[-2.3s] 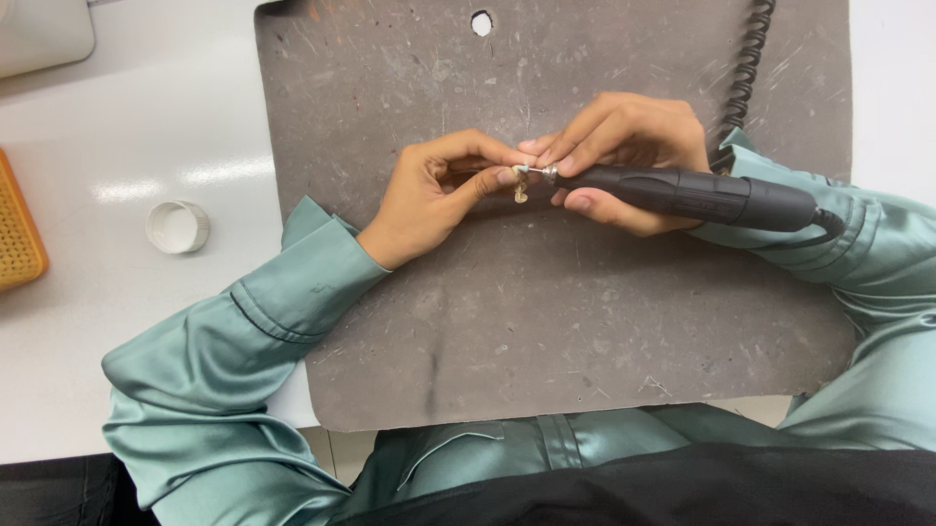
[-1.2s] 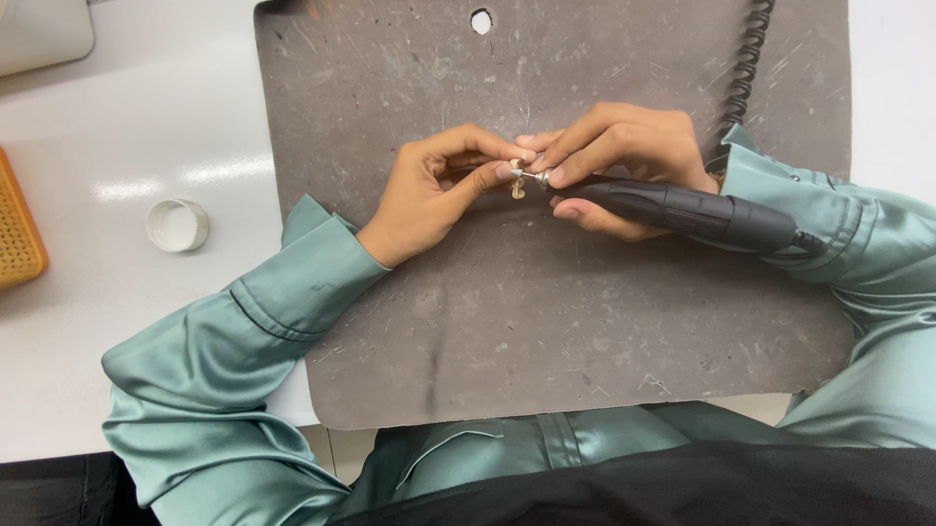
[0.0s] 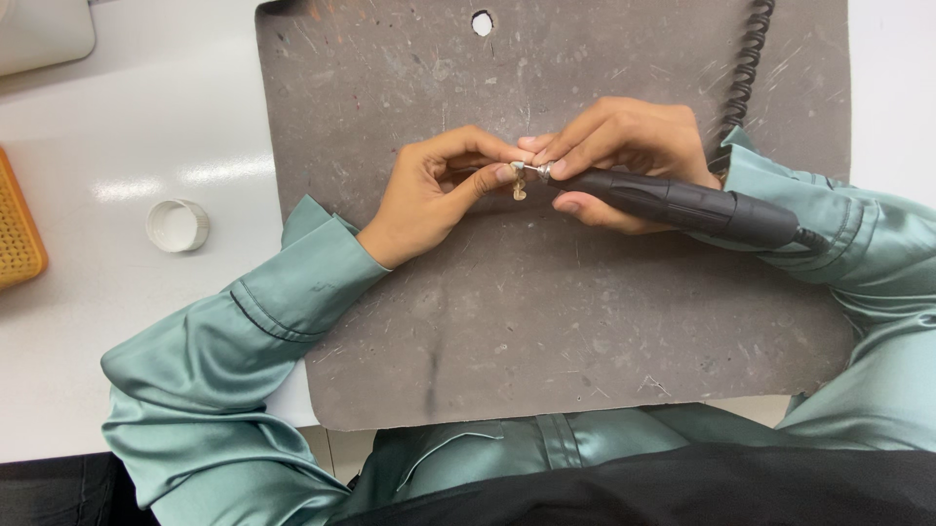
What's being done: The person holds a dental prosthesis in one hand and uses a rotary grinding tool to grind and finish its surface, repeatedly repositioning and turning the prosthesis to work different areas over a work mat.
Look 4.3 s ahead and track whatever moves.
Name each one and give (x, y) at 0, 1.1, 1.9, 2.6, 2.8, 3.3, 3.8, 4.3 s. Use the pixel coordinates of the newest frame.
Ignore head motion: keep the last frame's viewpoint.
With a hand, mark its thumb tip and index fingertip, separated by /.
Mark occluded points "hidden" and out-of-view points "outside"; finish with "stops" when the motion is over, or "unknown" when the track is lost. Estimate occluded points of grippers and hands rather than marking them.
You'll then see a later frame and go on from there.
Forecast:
black corded rotary grinding handpiece: (670, 202) (680, 199) (676, 196) (685, 178) (682, 187) stops
right hand: (560, 201)/(558, 169) (570, 194)/(570, 171) (569, 199)/(564, 173) (577, 183)/(573, 159) (574, 193)/(572, 169) stops

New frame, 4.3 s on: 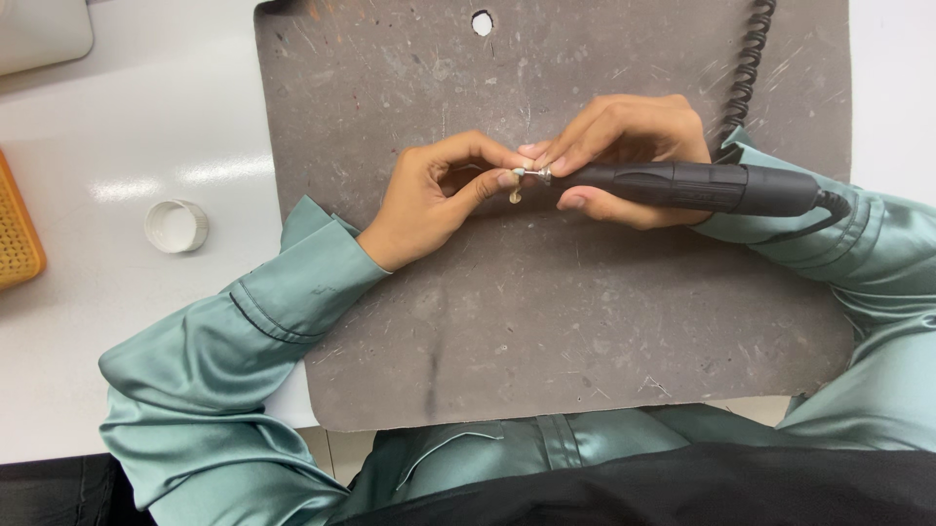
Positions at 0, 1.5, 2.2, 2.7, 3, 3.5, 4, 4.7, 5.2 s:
black corded rotary grinding handpiece: (679, 184) (677, 179) (678, 180) (680, 184) (678, 184) (695, 182) (677, 207) stops
right hand: (569, 196)/(563, 171) (569, 196)/(566, 168) (569, 196)/(568, 170) (568, 199)/(565, 171) (569, 197)/(565, 169) (586, 180)/(583, 156) (566, 200)/(569, 169) (567, 207)/(563, 176) (566, 206)/(565, 176)

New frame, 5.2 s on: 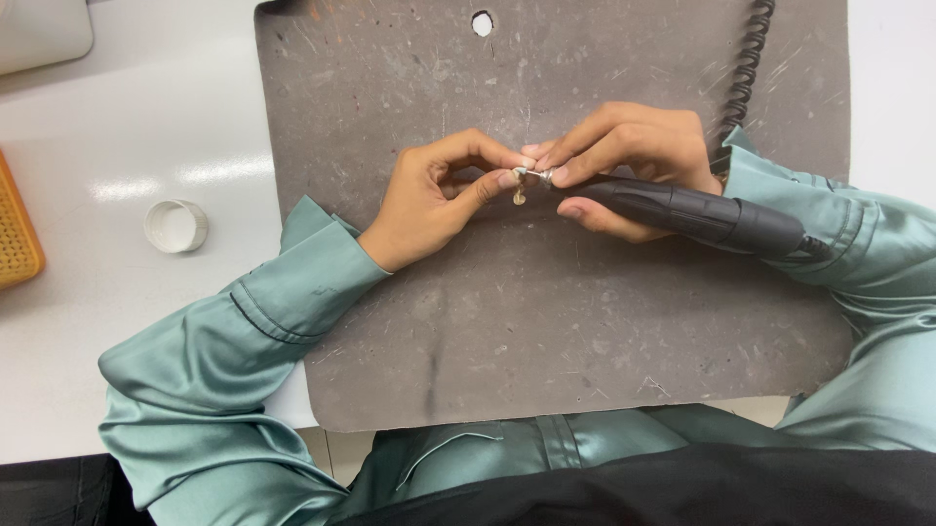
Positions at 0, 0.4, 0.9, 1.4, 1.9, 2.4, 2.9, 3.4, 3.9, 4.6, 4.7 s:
black corded rotary grinding handpiece: (674, 209) (693, 182) (682, 210) (685, 221) (683, 208) (679, 209) (671, 222) (665, 229) (674, 215) (679, 232) (676, 234)
left hand: (509, 180)/(519, 170) (509, 182)/(512, 165) (512, 188)/(504, 168) (517, 197)/(503, 181) (516, 198)/(500, 185) (515, 192)/(497, 182) (517, 197)/(495, 188) (518, 197)/(495, 188) (514, 192)/(496, 181) (506, 179)/(484, 152) (507, 182)/(484, 157)
right hand: (565, 207)/(565, 176) (588, 174)/(585, 149) (574, 201)/(581, 173) (572, 210)/(577, 187) (571, 201)/(571, 182) (566, 200)/(566, 178) (556, 215)/(562, 193) (557, 222)/(559, 199) (558, 208)/(561, 182) (568, 221)/(573, 190) (569, 227)/(572, 194)

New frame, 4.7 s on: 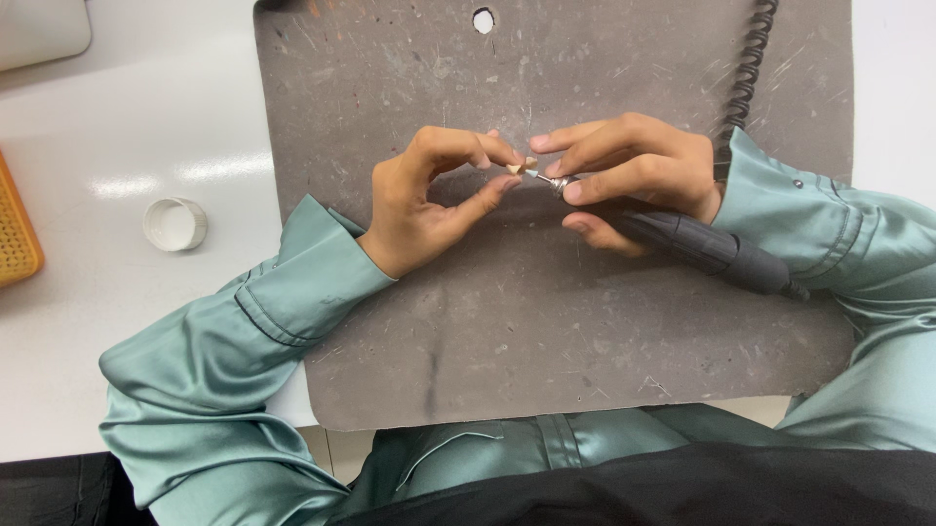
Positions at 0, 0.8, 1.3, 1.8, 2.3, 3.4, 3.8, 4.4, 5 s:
small tooth-colored dental prosthesis: (521, 167) (517, 173) (517, 173) (514, 174) (516, 175) (515, 188) stops
left hand: (507, 181)/(484, 156) (508, 185)/(494, 167) (507, 183)/(502, 168) (506, 183)/(501, 168) (506, 186)/(497, 172) (500, 176)/(482, 141) (506, 176)/(474, 148) (504, 175)/(466, 143) (504, 180)/(465, 146)

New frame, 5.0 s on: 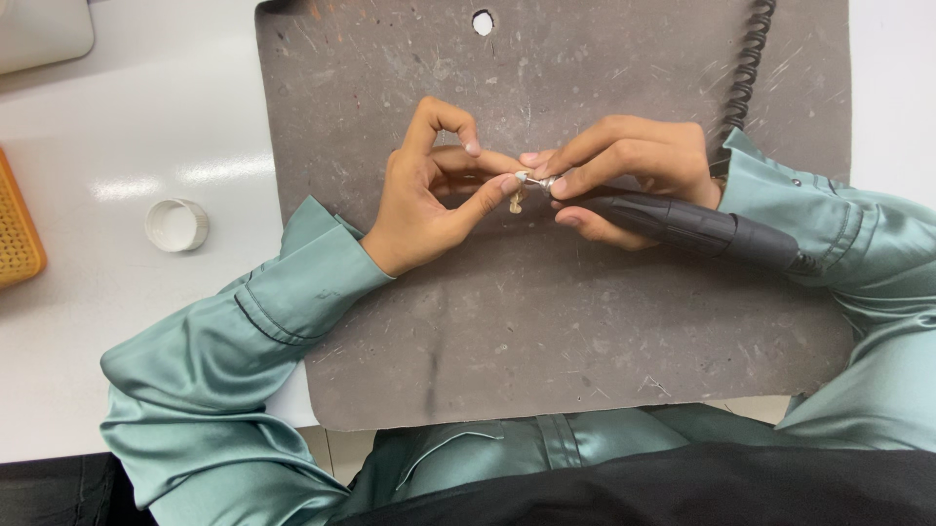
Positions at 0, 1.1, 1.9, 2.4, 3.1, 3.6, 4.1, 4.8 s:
small tooth-colored dental prosthesis: (519, 193) (519, 186) (516, 175) (515, 175) (521, 173) (524, 183) stops
black corded rotary grinding handpiece: (671, 221) (676, 219) (687, 209) (685, 213) (685, 220) (674, 234) stops
left hand: (506, 180)/(466, 146) (505, 173)/(462, 149) (512, 188)/(467, 151) (515, 192)/(499, 172) stops
right hand: (562, 216)/(563, 186) (568, 207)/(575, 175) (591, 215)/(583, 149) (584, 232)/(574, 154) (588, 248)/(574, 176) (569, 229)/(574, 197) stops

